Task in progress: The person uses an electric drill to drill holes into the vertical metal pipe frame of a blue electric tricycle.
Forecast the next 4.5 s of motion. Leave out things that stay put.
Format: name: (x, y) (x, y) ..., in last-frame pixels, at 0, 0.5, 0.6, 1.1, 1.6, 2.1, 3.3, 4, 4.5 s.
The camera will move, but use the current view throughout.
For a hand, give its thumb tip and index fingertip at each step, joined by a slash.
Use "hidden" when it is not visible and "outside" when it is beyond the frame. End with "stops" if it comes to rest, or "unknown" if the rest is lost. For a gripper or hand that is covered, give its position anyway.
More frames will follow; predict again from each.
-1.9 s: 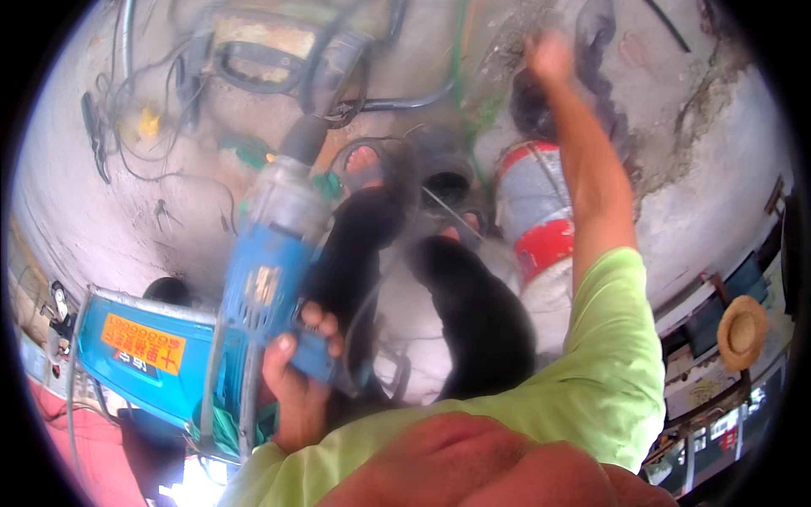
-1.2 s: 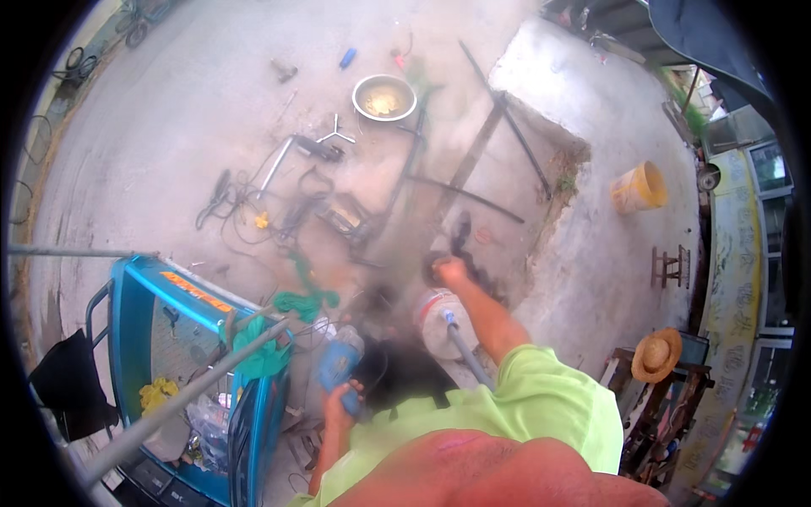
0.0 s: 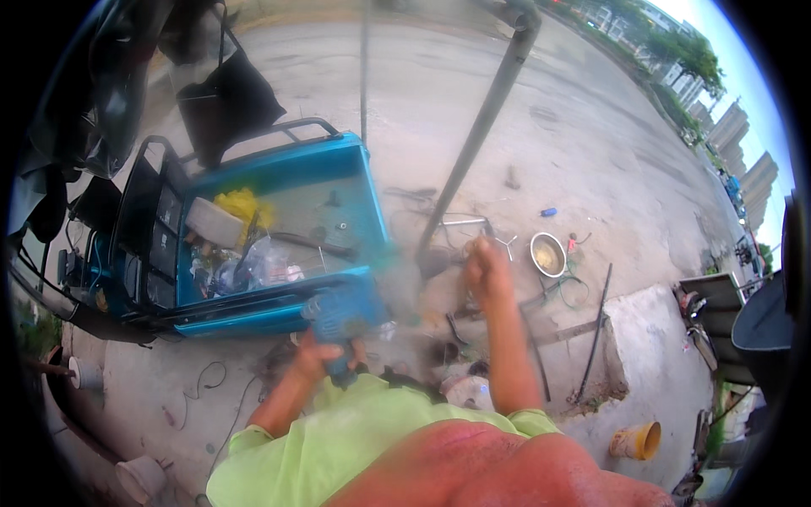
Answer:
blue electric drill: (354, 308) (327, 272) (319, 267) (298, 232) (328, 81) (348, 59) (350, 59) (346, 54) (350, 49)
left hand: (336, 352)/(355, 328) (294, 323)/(324, 301) (286, 317)/(317, 295) (268, 283)/(299, 255) (285, 150)/(313, 114) (305, 116)/(336, 90) (309, 112)/(336, 88) (307, 107)/(336, 87) (309, 100)/(336, 81)
right hand: (481, 244)/(475, 243) (466, 215)/(460, 206) (457, 213)/(452, 203) (426, 156)/(418, 152) (488, 31)/(467, 23) (507, 31)/(486, 21) (522, 66)/(507, 59) (480, 109)/(476, 129) (480, 109)/(477, 127)

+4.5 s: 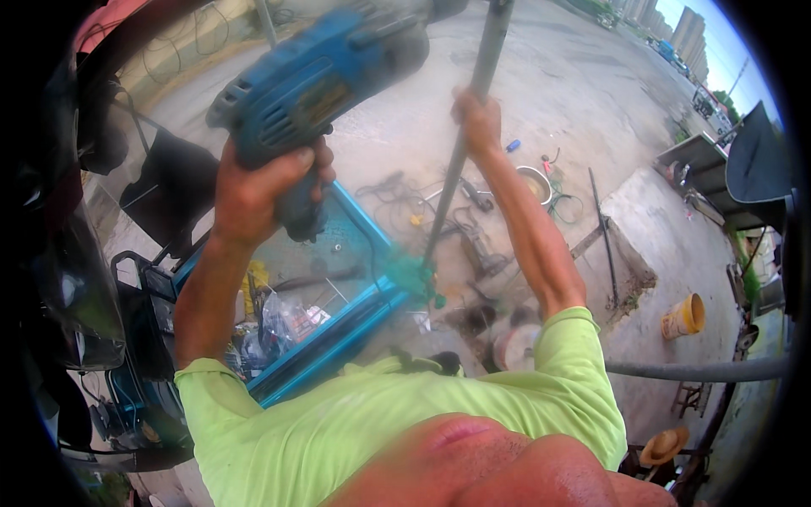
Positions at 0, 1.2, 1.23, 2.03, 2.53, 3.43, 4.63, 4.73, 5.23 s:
blue electric drill: (323, 76) (318, 69) (318, 69) (317, 71) (318, 68) (317, 67) (325, 50) stops
left hand: (303, 154)/(319, 119) (300, 149)/(314, 116) (300, 150)/(314, 116) (297, 148)/(313, 114) (296, 146)/(311, 112) (296, 144)/(310, 115) (300, 129)/(315, 99) (297, 129)/(314, 96) (295, 125)/(312, 91)

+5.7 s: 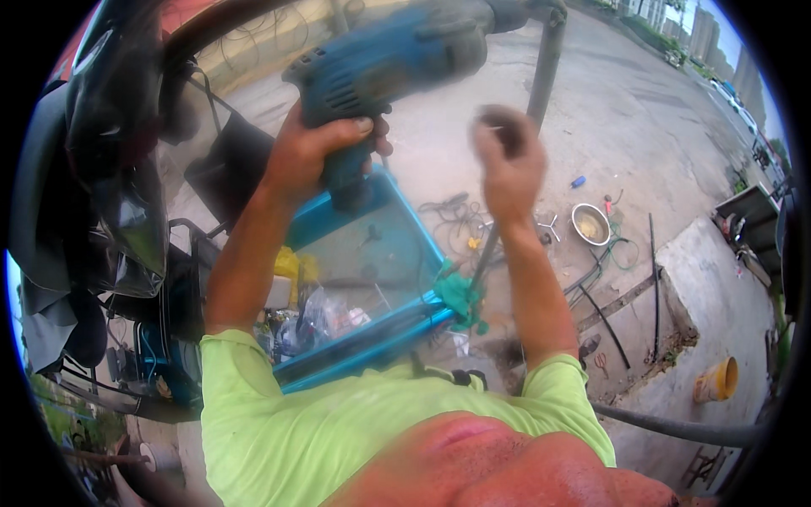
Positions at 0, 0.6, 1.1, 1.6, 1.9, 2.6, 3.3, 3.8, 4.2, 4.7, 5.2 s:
blue electric drill: (387, 60) (388, 62) (393, 65) (387, 65) (398, 77) (396, 78) (397, 79) (400, 84) (402, 84) (390, 72) (393, 82)
left hand: (362, 124)/(377, 102) (365, 126)/(372, 102) (368, 129)/(379, 111) (364, 139)/(371, 112) (370, 143)/(382, 116) (373, 150)/(385, 112) (375, 149)/(385, 112) (386, 154)/(386, 117) (385, 153)/(383, 113) (369, 136)/(385, 107) (377, 146)/(393, 120)
right hand: (468, 126)/(486, 107) (393, 103)/(377, 113) (395, 109)/(378, 114) (390, 113)/(375, 117) (398, 120)/(384, 121) (402, 118)/(389, 117) (403, 120)/(390, 116) (405, 125)/(397, 116) (426, 122)/(405, 111) (437, 76)/(411, 81) (446, 70)/(416, 81)

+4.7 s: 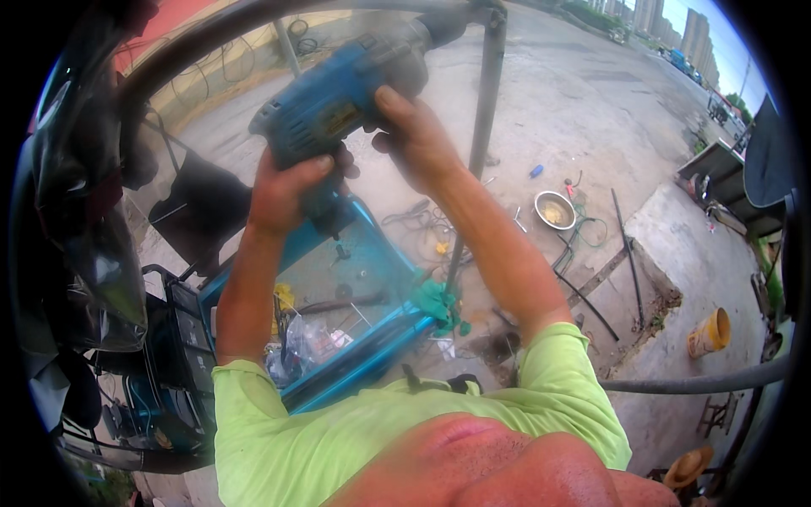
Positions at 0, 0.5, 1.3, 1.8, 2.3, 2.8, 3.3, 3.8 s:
blue electric drill: (340, 94) (344, 103) (346, 104) (349, 106) (341, 122) (310, 233) (293, 284) (300, 321)
left hand: (326, 160)/(338, 129) (335, 170)/(347, 141) (341, 176)/(334, 142) (343, 180)/(338, 144) (340, 188)/(339, 157) (319, 287)/(322, 259) (304, 329)/(302, 305) (310, 343)/(312, 328)
right hand: (386, 92)/(361, 99) (394, 86)/(366, 100) (405, 96)/(366, 90) (400, 99)/(369, 94) (390, 110)/(364, 113) (466, 53)/(440, 53) (467, 14)/(460, 15) (385, 180)/(379, 187)

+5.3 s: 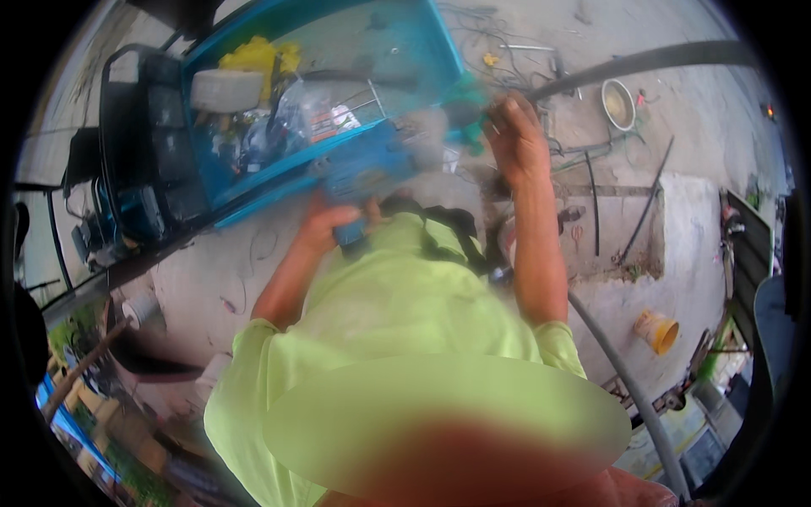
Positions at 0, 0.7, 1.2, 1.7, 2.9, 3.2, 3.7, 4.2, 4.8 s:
blue electric drill: (370, 162) (364, 151) (370, 151) (399, 121) hidden hidden hidden hidden hidden
left hand: (353, 212)/(372, 181) (341, 209)/(369, 168) (348, 212)/(376, 170) (364, 197)/(398, 152) unknown
right hand: (511, 105)/(509, 92) (542, 96)/(539, 78) (556, 98)/(549, 81) (611, 82)/(586, 64) unknown

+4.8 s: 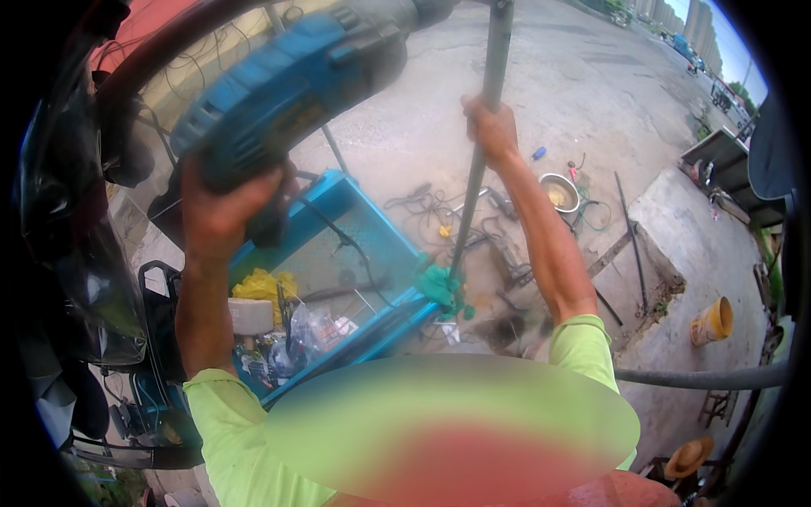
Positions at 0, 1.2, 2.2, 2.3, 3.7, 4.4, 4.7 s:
blue electric drill: (289, 91) (287, 90) (292, 88) (293, 87) (305, 72) stops
left hand: (268, 171)/(274, 134) (263, 174)/(272, 120) (272, 168)/(279, 128) (274, 168)/(281, 128) (282, 150)/(285, 119) (283, 148)/(287, 114) (288, 147)/(293, 116)

